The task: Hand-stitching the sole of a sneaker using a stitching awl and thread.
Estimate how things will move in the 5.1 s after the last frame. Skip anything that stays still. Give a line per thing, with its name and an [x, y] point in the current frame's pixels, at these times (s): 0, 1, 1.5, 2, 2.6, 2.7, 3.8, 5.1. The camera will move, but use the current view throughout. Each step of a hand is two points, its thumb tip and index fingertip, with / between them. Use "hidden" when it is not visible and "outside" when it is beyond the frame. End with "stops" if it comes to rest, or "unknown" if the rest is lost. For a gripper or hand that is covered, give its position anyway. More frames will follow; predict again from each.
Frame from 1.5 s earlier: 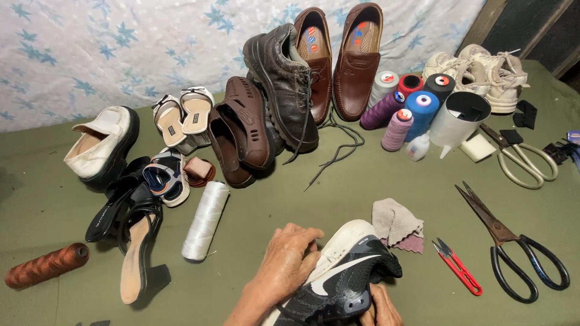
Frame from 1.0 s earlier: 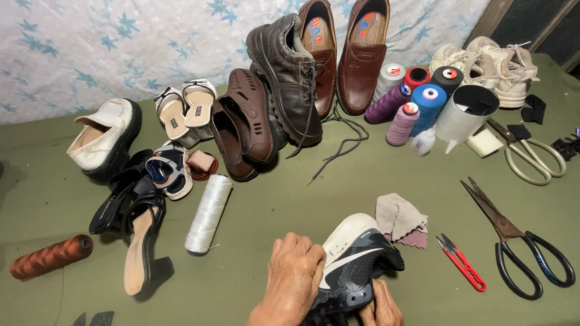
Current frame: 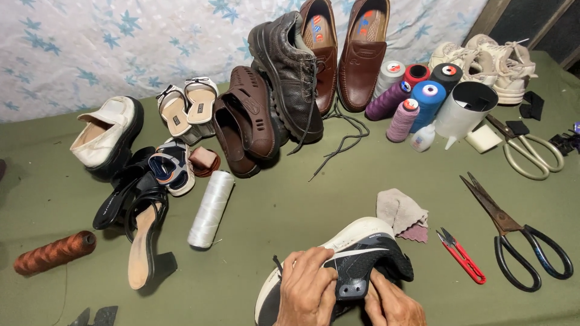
black sneaker with white sole: [344, 272] [340, 269] [340, 267] [338, 273] [343, 282] [342, 282] [323, 271] [325, 279]
wooden-handled stitching awl: hidden hidden [375, 278] [374, 279] [379, 292] [382, 296] [402, 247] [345, 222]
white stitching thread: [333, 260] [341, 265] [341, 268] [339, 272] [340, 271] [336, 266] [304, 231] [311, 232]
left hand: [330, 277]/[332, 278] [332, 283]/[337, 292] [333, 281]/[338, 286] [345, 294]/[340, 283] [312, 270]/[331, 241] [317, 262]/[324, 234] [336, 293]/[331, 264] [342, 300]/[330, 316]
right hand: [370, 291]/[366, 265] [370, 284]/[364, 276] [373, 283]/[373, 279] [376, 282]/[379, 293] [387, 303]/[378, 280] [387, 299]/[373, 291] [391, 251]/[398, 245] [347, 235]/[363, 233]

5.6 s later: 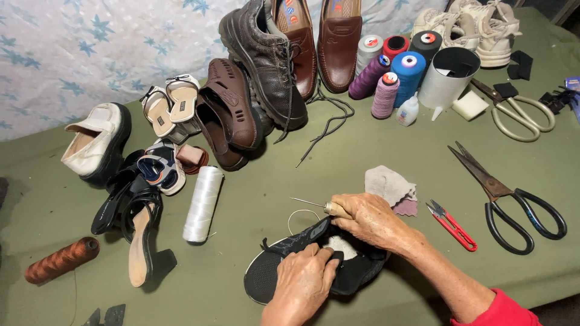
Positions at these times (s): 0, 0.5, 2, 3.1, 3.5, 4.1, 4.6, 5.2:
black sneaker with white sole: [315, 261] [315, 259] [308, 267] [301, 279] [297, 285] [299, 298] [305, 301] [304, 303]
wooden-handled stitching awl: [332, 208] [336, 203] [331, 210] [323, 231] [320, 234] [380, 302] [380, 269] [380, 277]
white stitching thread: [300, 216] [300, 215] [300, 217] [299, 223] [295, 228] [312, 243] stops
left hand: [334, 261]/[327, 262] [335, 268]/[318, 283] [333, 247]/[334, 253] [328, 264]/[326, 272] [328, 269]/[320, 281] [351, 311]/[339, 295] [345, 322]/[313, 293] [327, 309]/[314, 298]
right hand: [336, 221]/[350, 218] [334, 217]/[356, 211] [331, 221]/[348, 224] [331, 235]/[343, 244] [328, 241]/[341, 248] [358, 310]/[355, 296] [363, 269]/[365, 273] [362, 272]/[361, 276]

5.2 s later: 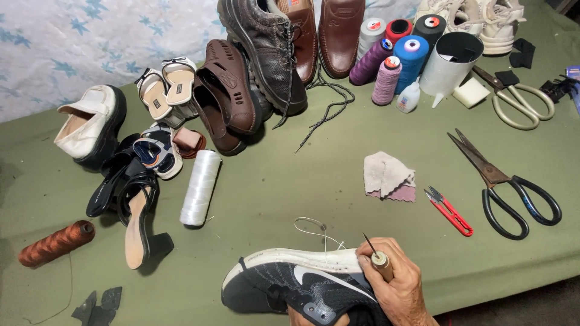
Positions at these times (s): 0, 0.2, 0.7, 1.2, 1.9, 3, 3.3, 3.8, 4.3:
black sneaker with white sole: [304, 286] [303, 286] [302, 285] [302, 286] [301, 283] [301, 264] stops
wooden-handled stitching awl: [380, 260] [378, 259] [378, 256] [379, 256] [379, 266] [353, 218] stops
left hand: [326, 292]/[313, 281] [326, 285]/[316, 278] [327, 290]/[312, 276] [335, 301]/[316, 279] [334, 295]/[333, 287] [337, 248]/[331, 250] [330, 245]/[331, 253] [332, 254]/[331, 251] [325, 251]/[321, 265]
right hand: [362, 256]/[361, 259] [361, 254]/[360, 257] [360, 253]/[360, 254] [360, 253]/[361, 255] [360, 267]/[358, 264] [346, 227]/[349, 231] [348, 227]/[354, 234] [346, 228]/[360, 235] [345, 228]/[363, 234]

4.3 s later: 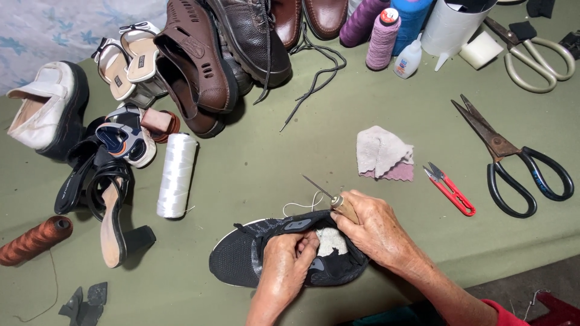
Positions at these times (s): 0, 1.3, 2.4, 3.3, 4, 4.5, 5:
wooden-handled stitching awl: [340, 205] [339, 205] [339, 204] [353, 231] [330, 216] stops
left hand: [314, 239]/[310, 254] [317, 239]/[323, 233] [322, 237]/[325, 237] [317, 231]/[320, 241] [319, 222]/[324, 220] [318, 221]/[317, 231] [314, 223]/[302, 241]
right hand: [335, 214]/[355, 220] [336, 214]/[352, 220] [336, 214]/[354, 220] [337, 238]/[342, 242] [329, 224]/[338, 234] [334, 225]/[329, 223] [337, 228]/[327, 222]

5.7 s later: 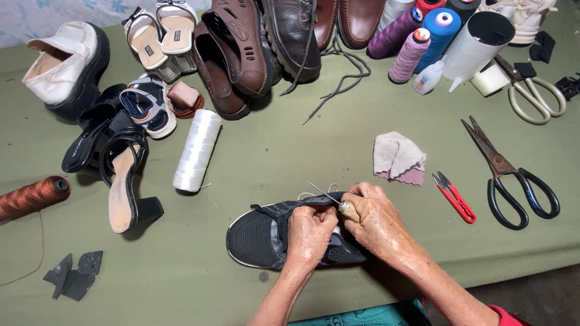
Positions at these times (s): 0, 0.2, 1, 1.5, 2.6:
black sneaker with white sole: [296, 233] [297, 233] [304, 232] [313, 239] [294, 254]
wooden-handled stitching awl: [346, 208] [347, 209] [368, 203] [396, 191] [338, 188]
left hand: [330, 212]/[320, 228] [330, 211]/[322, 227] [315, 223]/[299, 187] [314, 224]/[324, 218] [307, 261]/[319, 246]
right hand: [350, 218]/[346, 215] [350, 216]/[346, 217] [354, 212]/[355, 219] [374, 201]/[371, 206] [318, 207]/[326, 212]

